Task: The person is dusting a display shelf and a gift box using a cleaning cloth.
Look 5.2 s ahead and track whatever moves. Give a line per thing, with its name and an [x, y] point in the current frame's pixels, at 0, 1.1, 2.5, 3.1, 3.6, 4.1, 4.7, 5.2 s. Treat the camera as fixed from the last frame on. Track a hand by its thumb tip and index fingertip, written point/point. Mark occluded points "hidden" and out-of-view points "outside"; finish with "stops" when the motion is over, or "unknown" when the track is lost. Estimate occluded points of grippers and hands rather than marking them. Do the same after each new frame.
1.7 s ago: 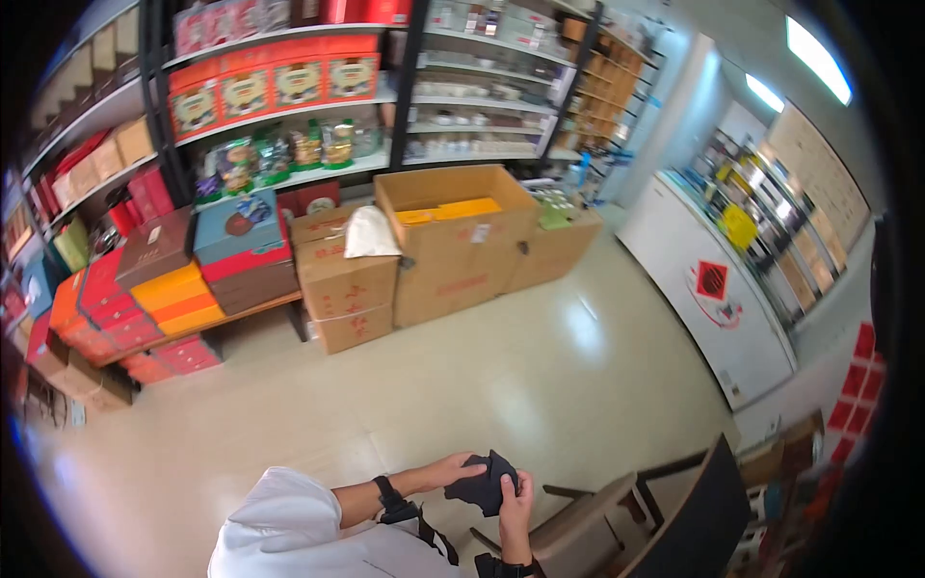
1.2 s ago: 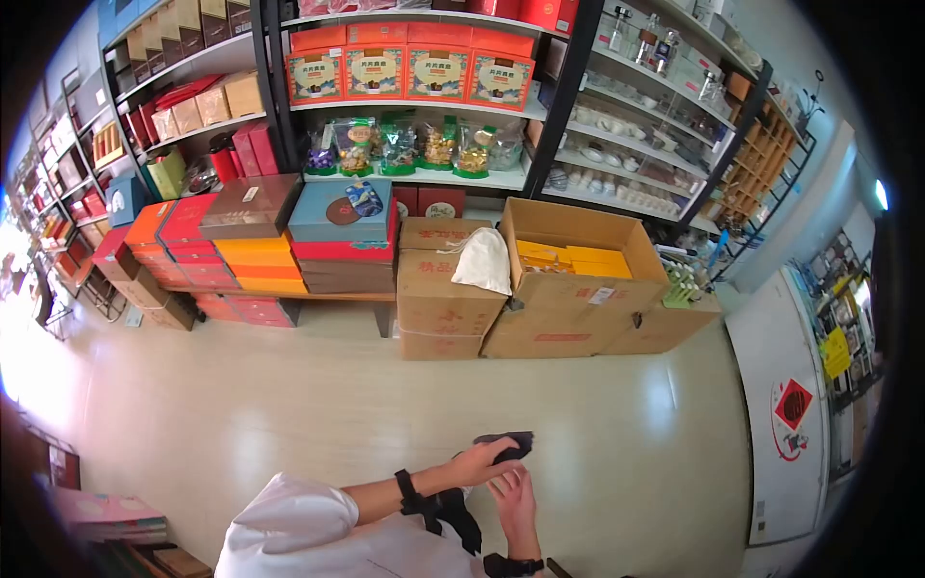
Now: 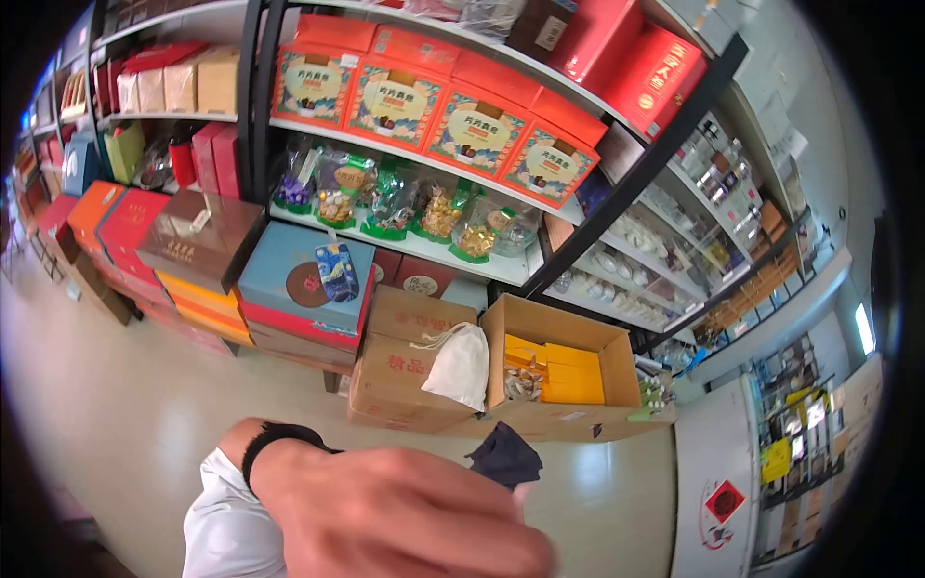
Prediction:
dark cleaning cloth: [504, 457] [578, 407] [497, 343] [509, 400] [554, 362] [526, 304] [594, 214] [606, 151]
left hand: outside [635, 174]/[634, 168] [596, 147]/[600, 132] [609, 145]/[608, 139] [568, 127]/[581, 108] [559, 125]/[569, 96] [555, 118]/[557, 88] [564, 121]/[562, 99]
right hand: [534, 456]/[515, 437] [582, 410]/[586, 392] [516, 344]/[502, 330] [520, 391]/[528, 391] [555, 357]/[562, 347] [529, 301]/[529, 280] [607, 213]/[608, 204] [623, 138]/[620, 131]

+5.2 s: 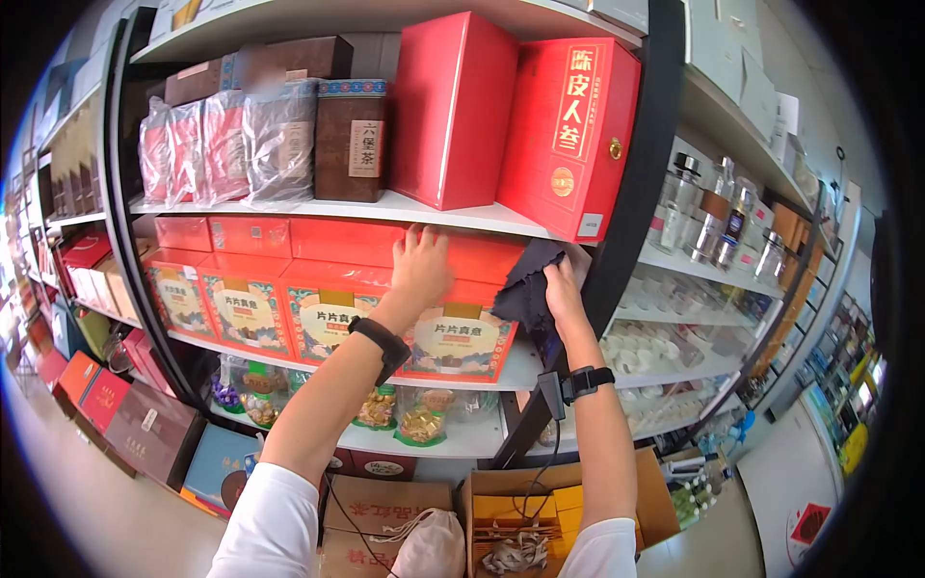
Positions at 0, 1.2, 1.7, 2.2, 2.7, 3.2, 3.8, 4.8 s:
dark cleaning cloth: [529, 289] [542, 404] [535, 434] [508, 565] outside outside outside outside
orange illustrated gift box: [465, 256] [493, 308] [493, 326] [433, 485] [377, 537] outside outside outside
left hand: [450, 269]/[439, 234] [433, 325]/[429, 316] [422, 355]/[439, 336] [376, 533]/[383, 496] [311, 569]/[317, 532] outside outside outside
right hand: [548, 258]/[545, 244] [563, 397]/[563, 369] [562, 427]/[559, 405] [521, 556]/[517, 541] outside outside outside outside

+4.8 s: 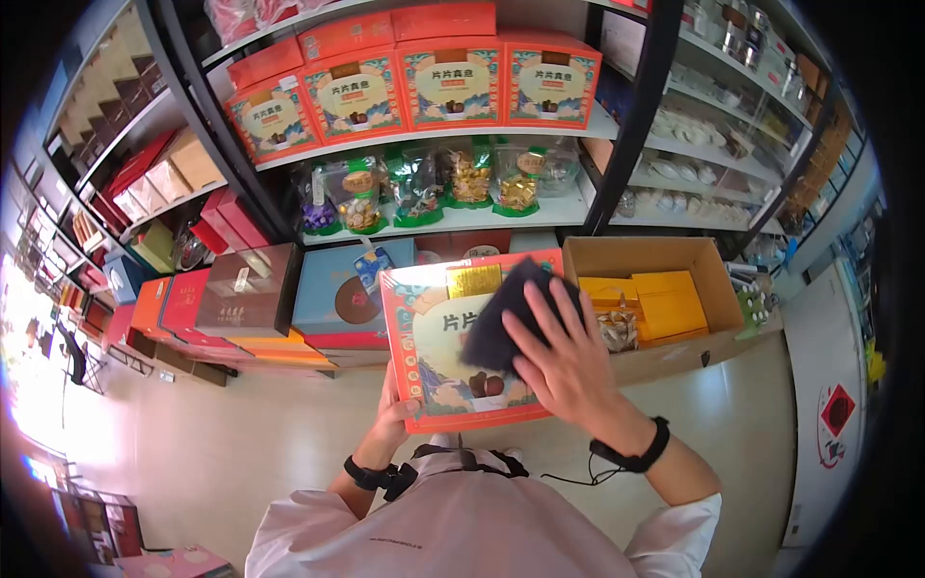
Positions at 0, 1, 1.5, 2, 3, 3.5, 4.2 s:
dark cleaning cloth: [517, 315] [542, 299] [564, 333] [555, 321] [436, 371] [554, 339] [576, 359]
orange illustrated gift box: [474, 344] [470, 358] [468, 367] [454, 368] [487, 374] [463, 364] [473, 382]
left hand: [416, 404]/[413, 350] [411, 400]/[414, 359] [412, 407]/[413, 354] [408, 422]/[396, 353] [435, 420]/[420, 359] [417, 414]/[399, 351] [401, 383]/[428, 373]
right hand: [520, 364]/[509, 322] [549, 330]/[562, 281] [560, 359]/[561, 311] [560, 343]/[548, 303] [463, 397]/[445, 343] [576, 334]/[546, 313] [574, 363]/[538, 355]

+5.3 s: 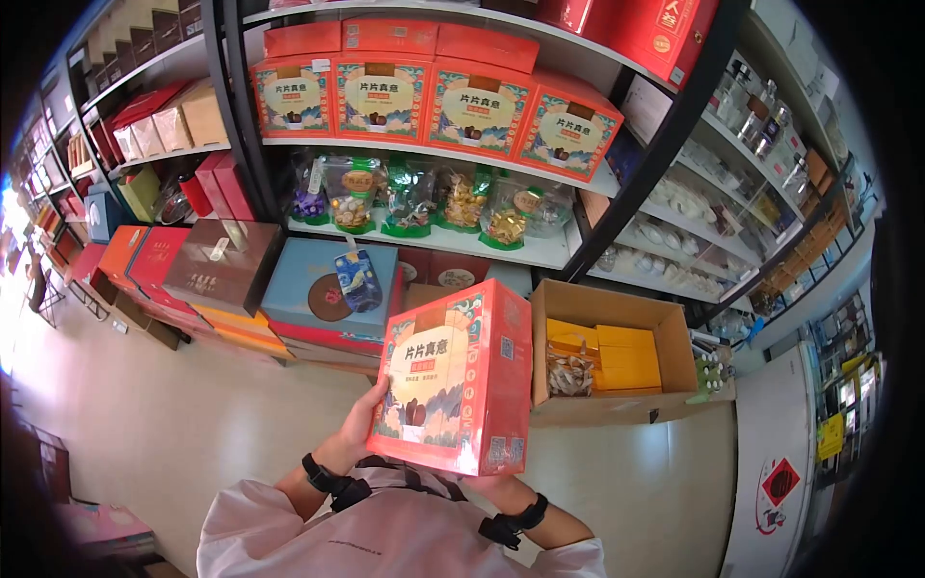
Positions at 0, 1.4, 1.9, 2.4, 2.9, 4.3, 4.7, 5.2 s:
dark cleaning cloth: hidden [523, 407] [530, 372] [337, 385] [234, 321] [257, 224] [267, 157] [257, 192]
orange illustrated gift box: [449, 379] [441, 376] [435, 421] [246, 352] [171, 337] [217, 186] [208, 189] [219, 187]
left hand: [383, 379]/[415, 381] [379, 377]/[389, 358] [366, 433]/[359, 398] [222, 410]/[204, 380] [177, 404]/[163, 377] [185, 212]/[199, 208] [184, 222]/[199, 217] [193, 216]/[215, 212]
right hand: [490, 419]/[449, 417] [523, 415]/[505, 401] [525, 391]/[490, 382] [328, 390]/[309, 368] [221, 327]/[219, 317] [240, 224]/[240, 221] [259, 164]/[251, 167] [256, 182]/[254, 183]

